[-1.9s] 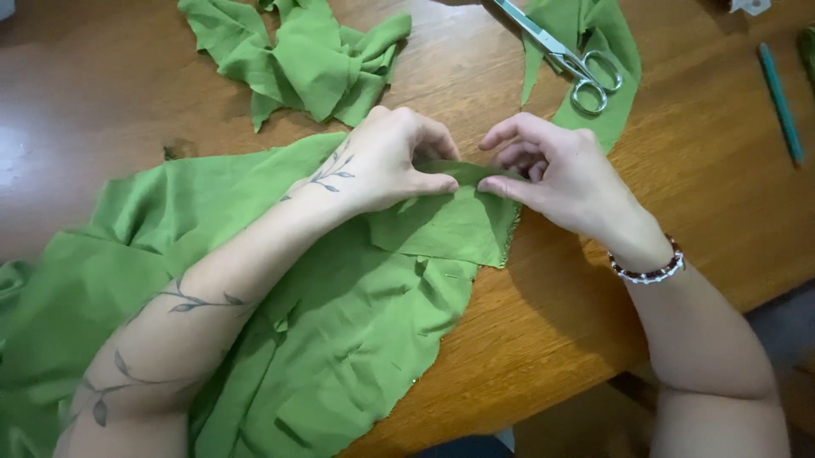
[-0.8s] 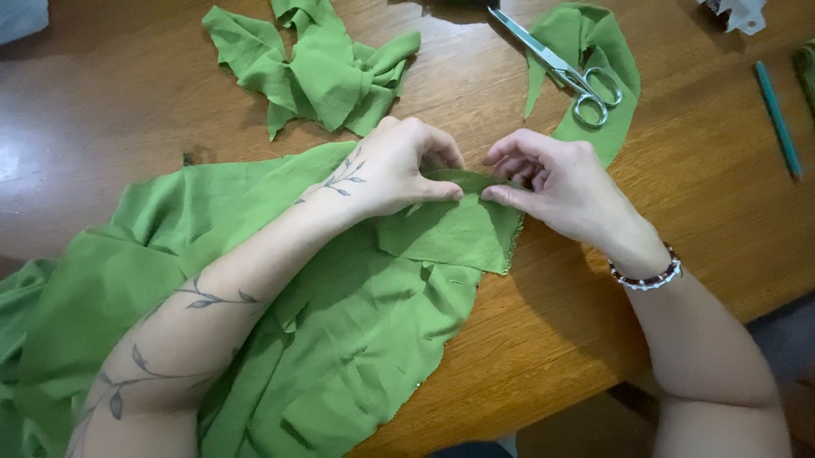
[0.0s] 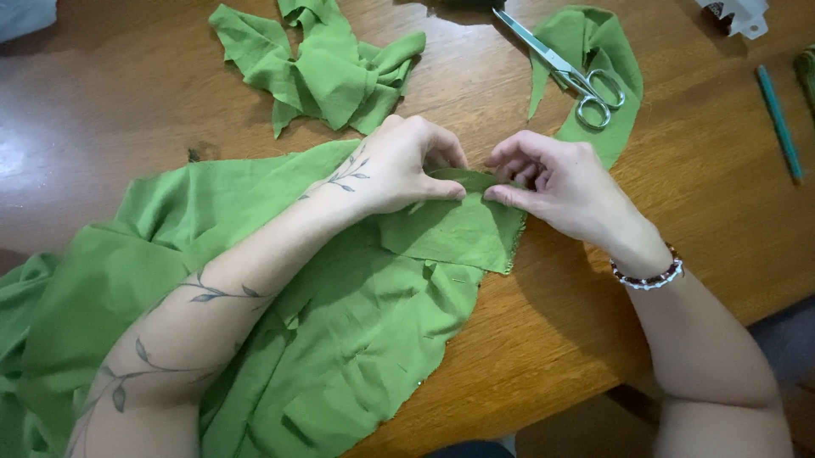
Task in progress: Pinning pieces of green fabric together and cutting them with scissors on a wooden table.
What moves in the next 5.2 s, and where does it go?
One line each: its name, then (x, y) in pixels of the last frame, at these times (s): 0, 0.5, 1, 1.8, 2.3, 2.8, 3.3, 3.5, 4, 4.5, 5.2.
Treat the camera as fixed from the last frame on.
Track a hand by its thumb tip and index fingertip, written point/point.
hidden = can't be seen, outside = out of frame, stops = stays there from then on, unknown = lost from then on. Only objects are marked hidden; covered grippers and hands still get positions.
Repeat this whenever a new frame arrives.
long green fabric strip: (434, 230) (435, 230) (434, 230) (434, 231) (426, 227) (425, 226) (463, 179) (472, 174) (470, 165) stops
left hand: (465, 193)/(468, 173) (464, 192)/(467, 174) (465, 194)/(467, 174) (464, 193)/(470, 174) (455, 188)/(462, 170) (471, 183)/(465, 164) (484, 218)/(442, 190) (453, 188)/(441, 188) (450, 142)/(425, 153) (463, 136)/(463, 135) (460, 119)/(462, 146)
right hand: (493, 193)/(488, 164) (493, 193)/(490, 164) (493, 196)/(489, 167) (495, 195)/(491, 163) (470, 267)/(474, 233) (473, 255)/(466, 250) (501, 154)/(503, 154) (509, 139)/(527, 137) (518, 143)/(510, 142) (510, 168)/(510, 143) (512, 171)/(513, 151)

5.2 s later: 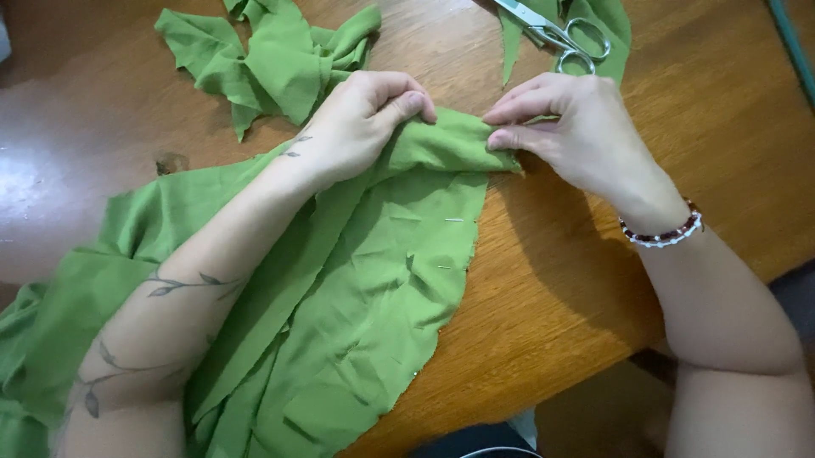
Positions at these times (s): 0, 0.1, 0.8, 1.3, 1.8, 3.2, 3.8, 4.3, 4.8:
left hand: (421, 96)/(429, 125) (430, 105)/(431, 134) (435, 127)/(432, 145) (436, 120)/(428, 129) (434, 124)/(424, 121) (429, 123)/(428, 123) stops
right hand: (485, 145)/(484, 123) (487, 143)/(487, 122) (492, 123)/(494, 135) (495, 127)/(500, 124) (494, 133)/(500, 126) stops

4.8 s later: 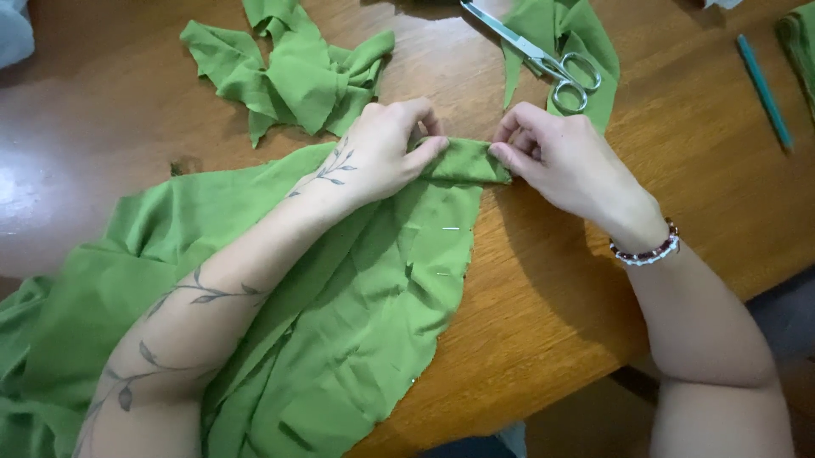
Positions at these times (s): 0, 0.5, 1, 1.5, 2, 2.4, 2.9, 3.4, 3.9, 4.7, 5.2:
long green fabric strip: (452, 163) (449, 190) (446, 218) (437, 213) (431, 205) (431, 207) (413, 192) (402, 206) stops
crumpled jagged green fabric scrap: (292, 75) (292, 75) (292, 75) (292, 75) (292, 75) (292, 75) (292, 75) (292, 75) (304, 66) (473, 121) (685, 56)
left hand: (440, 142)/(437, 140) (427, 218)/(447, 180) (422, 222)/(419, 201) (401, 186)/(385, 169) (386, 179)/(377, 172) (395, 176)/(388, 161) (337, 183)/(373, 105) (283, 150)/(356, 95) (306, 155)/(370, 108) (440, 129)/(440, 80) (394, 136)/(385, 107)
right hand: (502, 152)/(500, 146) (491, 203)/(504, 195) (483, 187)/(494, 163) (496, 174)/(493, 158) (499, 159)/(494, 145) (499, 162)/(494, 146) (482, 155)/(492, 144) (482, 131)/(493, 87) (474, 121)/(473, 90) (448, 176)/(488, 69) (678, 72)/(698, 14)

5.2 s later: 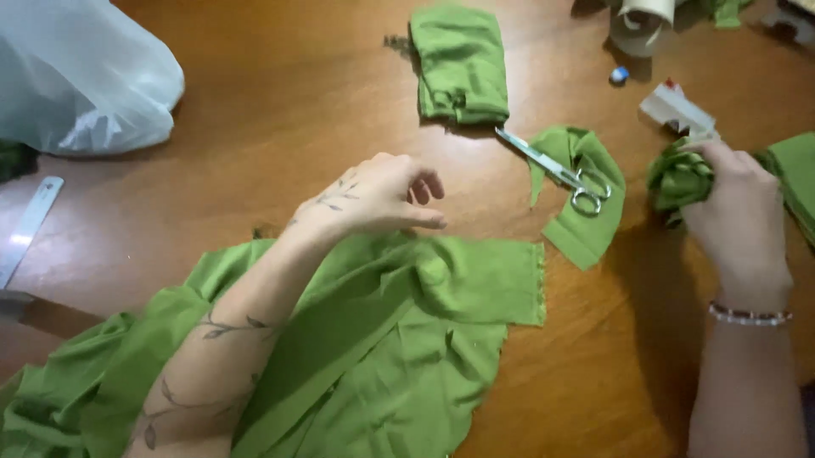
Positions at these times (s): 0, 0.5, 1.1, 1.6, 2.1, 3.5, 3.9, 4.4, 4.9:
long green fabric strip: (452, 280) (459, 274) (428, 259) (315, 182) (370, 159) (386, 152) (384, 151) (408, 152) (416, 169)
crumpled jagged green fabric scrap: (679, 181) (674, 203) stops
left hand: (447, 223)/(438, 201) (432, 246)/(424, 246) (426, 220)/(431, 221) (120, 139)/(168, 137) unknown
right hand: (675, 192)/(683, 152) (519, 269)/(518, 231) (569, 199)/(560, 196) (602, 169)/(609, 167) (535, 209)/(542, 192) (530, 241)/(527, 240) (531, 246)/(527, 246) (527, 248)/(528, 241) (536, 238)/(538, 234)

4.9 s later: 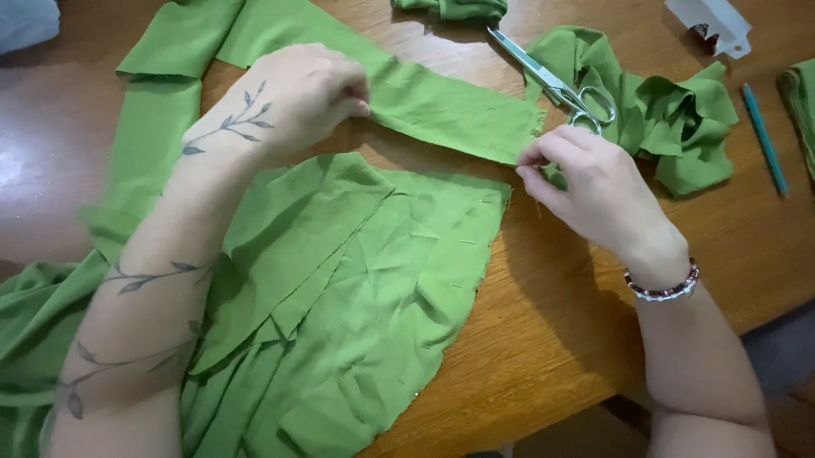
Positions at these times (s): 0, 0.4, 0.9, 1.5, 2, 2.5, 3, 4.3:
long green fabric strip: (382, 83) (352, 68) (348, 75) (346, 83) (346, 88) (343, 94) stops
left hand: (366, 104)/(353, 111) (425, 179)/(414, 176) (445, 191)/(440, 162) (465, 198)/(463, 149) (472, 186)/(466, 172) (484, 201)/(477, 191) (481, 202)/(480, 190) (482, 182)/(487, 179)
right hand: (523, 171)/(526, 167) (512, 182)/(507, 172) (509, 191)/(500, 179) (517, 181)/(503, 156) (521, 180)/(514, 161) (513, 188)/(512, 176) (501, 211)/(517, 186) (504, 214)/(512, 199)

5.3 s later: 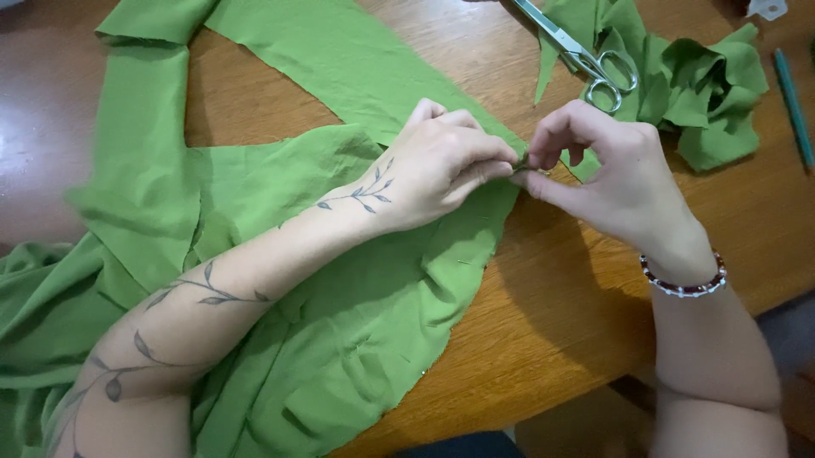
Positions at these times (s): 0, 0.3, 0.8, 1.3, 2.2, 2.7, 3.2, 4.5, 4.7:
long green fabric strip: (346, 64) (346, 63) (347, 63) (349, 59) (323, 44) (327, 45) (319, 57) (311, 58) (315, 52)
left hand: (511, 174)/(513, 168) (509, 181)/(510, 172) (508, 171)/(509, 170) (506, 160)/(520, 160) (447, 133)/(465, 141) (451, 181)/(434, 146) (446, 180)/(432, 174) (486, 171)/(484, 117) (540, 176)/(548, 139)
right hand: (521, 175)/(533, 155) (517, 180)/(533, 153) (517, 198)/(503, 134) (508, 177)/(513, 148) (522, 166)/(528, 160) (524, 168)/(531, 161) (527, 165)/(534, 162) (533, 160)/(541, 155) (534, 159)/(537, 140)

